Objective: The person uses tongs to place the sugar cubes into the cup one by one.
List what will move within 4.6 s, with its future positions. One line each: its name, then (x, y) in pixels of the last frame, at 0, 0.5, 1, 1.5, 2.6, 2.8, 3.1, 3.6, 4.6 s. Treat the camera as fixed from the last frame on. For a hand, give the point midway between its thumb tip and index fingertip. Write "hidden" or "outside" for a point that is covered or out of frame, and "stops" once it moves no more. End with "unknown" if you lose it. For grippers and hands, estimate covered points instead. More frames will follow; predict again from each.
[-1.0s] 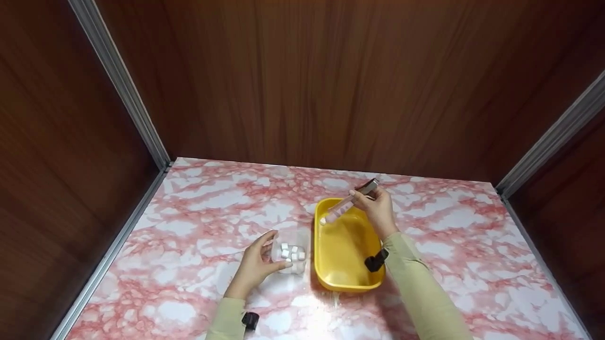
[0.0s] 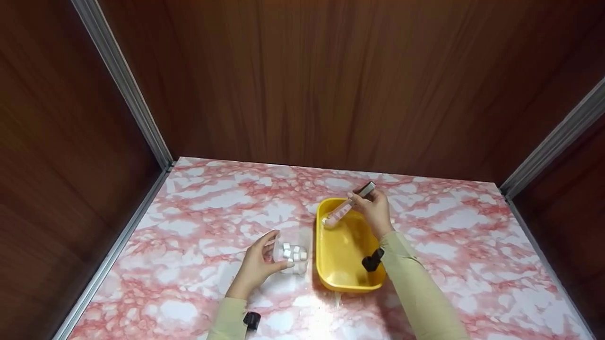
metal tongs with pink tips: (350, 203) (344, 203) (343, 204) (346, 203) (362, 204) (361, 205) (360, 203) (347, 205) (319, 219)
white sugar cube: (324, 221) hidden hidden hidden (334, 220) (332, 221) (329, 220) (314, 223) (294, 245)
right hand: (356, 190) (348, 192) (346, 193) (349, 193) (368, 194) (368, 194) (366, 192) (356, 192) (323, 208)

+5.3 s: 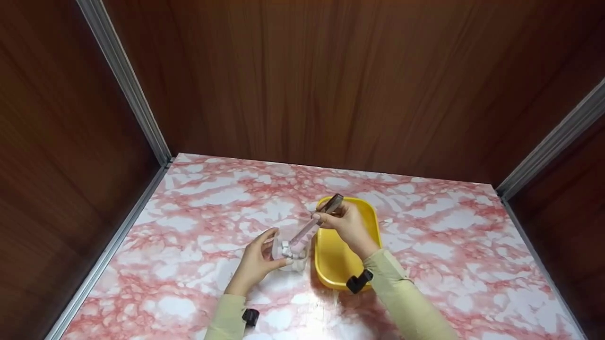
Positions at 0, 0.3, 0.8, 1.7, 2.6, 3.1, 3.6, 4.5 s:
metal tongs with pink tips: (317, 219) (317, 219) (321, 218) (358, 217) (428, 235) (441, 258) (431, 266) (422, 279)
right hand: (320, 209) (321, 209) (328, 207) (367, 204) (442, 224) (453, 248) (443, 258) (435, 282)

